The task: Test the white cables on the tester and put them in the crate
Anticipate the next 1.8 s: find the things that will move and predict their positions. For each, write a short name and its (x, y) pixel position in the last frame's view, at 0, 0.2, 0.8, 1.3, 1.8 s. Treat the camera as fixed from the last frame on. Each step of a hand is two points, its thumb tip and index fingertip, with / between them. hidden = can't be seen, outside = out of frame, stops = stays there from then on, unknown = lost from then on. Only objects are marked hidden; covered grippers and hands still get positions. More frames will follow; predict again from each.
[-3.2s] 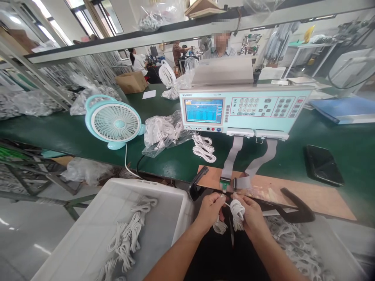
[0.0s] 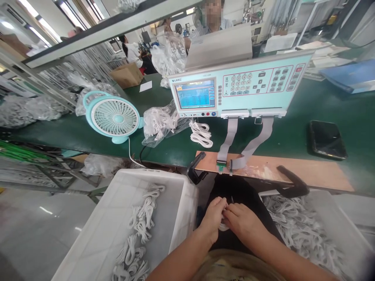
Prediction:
coiled white cable: (224, 222) (227, 208) (230, 193) (230, 191) (226, 189)
left hand: (229, 197)/(225, 208) (224, 188)/(223, 198) (226, 184)/(222, 181) (224, 180)/(226, 192) (220, 177)/(223, 185)
right hand: (225, 215)/(225, 220) (231, 196)/(231, 204) (230, 180)/(228, 184) stops

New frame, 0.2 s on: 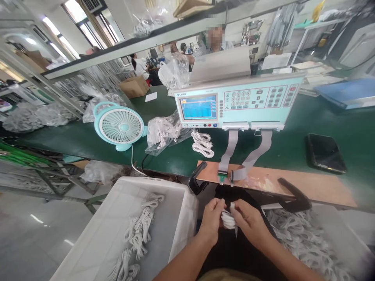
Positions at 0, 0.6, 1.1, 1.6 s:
coiled white cable: (228, 220) (232, 204) (231, 202) (227, 199)
left hand: (225, 199)/(224, 209) (227, 194)/(223, 191) (225, 190)/(227, 203) (221, 186)/(224, 196)
right hand: (232, 207)/(232, 215) (231, 191)/(229, 195) stops

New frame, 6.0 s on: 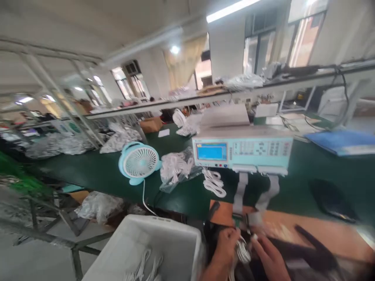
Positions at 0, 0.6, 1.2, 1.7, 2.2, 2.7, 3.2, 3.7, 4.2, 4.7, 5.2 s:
coiled white cable: (242, 251) (243, 253) (242, 249) (242, 250) (242, 252) (235, 280) (234, 272) outside outside outside (233, 277)
coiled white cable: hidden hidden hidden hidden hidden hidden outside outside (256, 262) (254, 256) (254, 255)
right hand: (251, 240)/(252, 248) (247, 237)/(249, 247) (247, 233)/(250, 245) unknown

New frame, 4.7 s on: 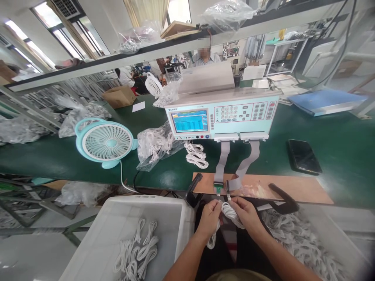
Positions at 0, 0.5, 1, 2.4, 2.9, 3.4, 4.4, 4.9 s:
coiled white cable: (212, 238) (213, 233) (220, 234) hidden hidden hidden hidden hidden
coiled white cable: (232, 215) (232, 214) (231, 215) (229, 210) (228, 209) (230, 248) hidden hidden
coiled white cable: hidden hidden hidden hidden hidden hidden (236, 244) (226, 230)
left hand: (223, 201)/(223, 211) (221, 198)/(222, 209) (220, 196)/(223, 205) (221, 192)/(218, 205) (220, 194)/(217, 205) (224, 214)/(225, 211) (231, 226)/(227, 225) (232, 221)/(228, 221)

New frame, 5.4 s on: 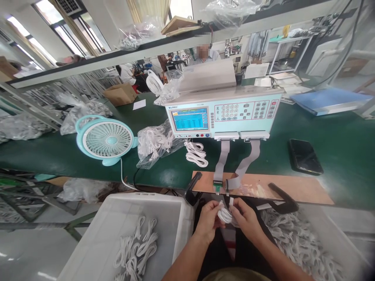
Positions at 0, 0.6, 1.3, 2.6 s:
left hand: (225, 204)/(223, 208) (224, 203)/(223, 209) (220, 196)/(221, 203) unknown
right hand: (231, 206)/(230, 209) (228, 202)/(229, 208) (226, 199)/(227, 205) (225, 202)/(222, 201)

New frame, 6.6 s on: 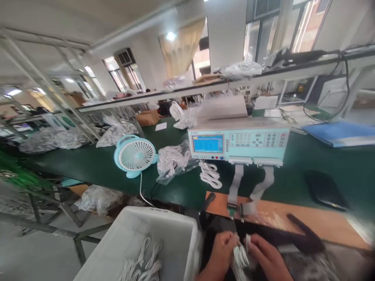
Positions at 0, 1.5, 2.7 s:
coiled white cable: (240, 259) (238, 247) (239, 248)
left hand: (240, 235)/(237, 249) (233, 224)/(233, 237) (235, 222)/(233, 236)
right hand: (247, 242)/(247, 250) (240, 222)/(245, 233) (241, 222)/(243, 231)

